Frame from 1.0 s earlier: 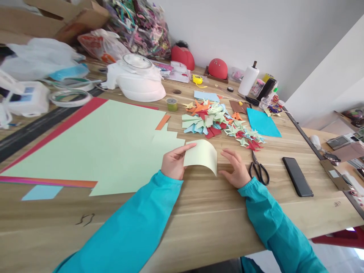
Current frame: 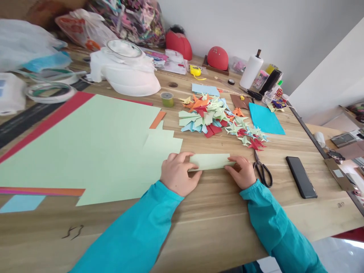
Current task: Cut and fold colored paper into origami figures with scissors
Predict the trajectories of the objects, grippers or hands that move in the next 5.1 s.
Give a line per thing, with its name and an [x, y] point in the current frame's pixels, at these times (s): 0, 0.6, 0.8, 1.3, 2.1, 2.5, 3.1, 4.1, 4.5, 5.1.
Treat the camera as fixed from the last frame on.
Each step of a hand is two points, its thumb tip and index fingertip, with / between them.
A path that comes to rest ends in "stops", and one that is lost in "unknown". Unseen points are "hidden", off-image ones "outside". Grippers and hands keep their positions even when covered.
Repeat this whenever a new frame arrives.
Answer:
small light green paper sheet: [212, 162] [212, 166] [211, 165] [212, 168] [213, 169] [212, 169] stops
left hand: [199, 169]/[197, 170] [195, 167]/[188, 177] [194, 166]/[190, 167] [220, 196]/[217, 173] stops
right hand: [226, 166]/[227, 160] [228, 164]/[232, 157] [228, 164]/[232, 156] [228, 164]/[231, 156] [231, 169]/[228, 163] [230, 169]/[227, 164] [230, 168]/[226, 163] [225, 171]/[224, 162] [222, 176]/[214, 169] [220, 178]/[214, 169]

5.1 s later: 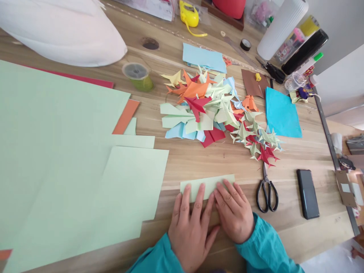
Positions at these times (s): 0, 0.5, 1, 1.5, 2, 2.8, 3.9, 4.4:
right hand: [220, 204]/[212, 193] [220, 204]/[213, 193] [218, 204]/[212, 194] [216, 206]/[211, 194] [214, 203]/[212, 191] [214, 197]/[212, 184] [224, 196]/[218, 188] [228, 197]/[224, 189]

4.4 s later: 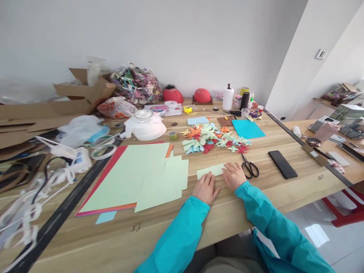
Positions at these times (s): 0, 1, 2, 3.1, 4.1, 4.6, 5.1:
small light green paper sheet: [211, 171] [212, 172] [211, 170] [209, 171] [209, 166] [211, 169] [214, 158]
left hand: [218, 187]/[215, 175] [203, 184]/[201, 181] [213, 175]/[212, 177] [209, 176]/[211, 177] [199, 171]/[204, 171] [209, 173]/[210, 173] [194, 169]/[196, 169]
right hand: [223, 174]/[220, 173] [227, 173]/[225, 175] [214, 173]/[214, 176] [213, 175]/[211, 178] [218, 168]/[215, 167] [215, 170]/[212, 173] [225, 159]/[222, 160]

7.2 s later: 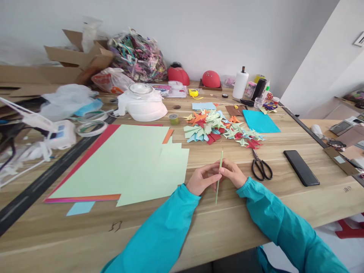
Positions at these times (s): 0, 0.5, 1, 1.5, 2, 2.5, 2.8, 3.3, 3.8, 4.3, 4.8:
left hand: [221, 176]/[223, 163] [212, 167]/[217, 161] [207, 165]/[206, 156] [208, 172]/[215, 166] [211, 160]/[214, 160] [212, 160]/[214, 159] [212, 161]/[214, 159] [212, 161]/[214, 159] [212, 161]/[214, 159] [213, 161]/[216, 158] [213, 161]/[217, 158]
right hand: [219, 169]/[215, 168] [226, 160]/[225, 158] [224, 165]/[224, 159] [228, 166]/[225, 155] [225, 166]/[223, 159] [225, 167]/[219, 167] stops

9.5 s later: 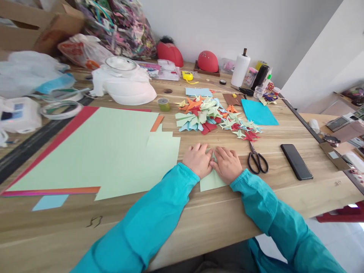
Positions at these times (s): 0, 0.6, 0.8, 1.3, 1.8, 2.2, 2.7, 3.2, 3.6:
left hand: [211, 161]/[212, 150] [214, 159]/[213, 150] [214, 159]/[216, 153] [215, 159]/[216, 153] [213, 158]/[211, 150] [215, 161]/[214, 162] stops
right hand: [210, 162]/[213, 152] [216, 159]/[219, 155] [216, 160]/[217, 154] [217, 160]/[217, 154] [215, 161]/[217, 157] [215, 160]/[216, 154] [212, 156]/[212, 151] [225, 167]/[224, 161] [214, 158]/[214, 152]

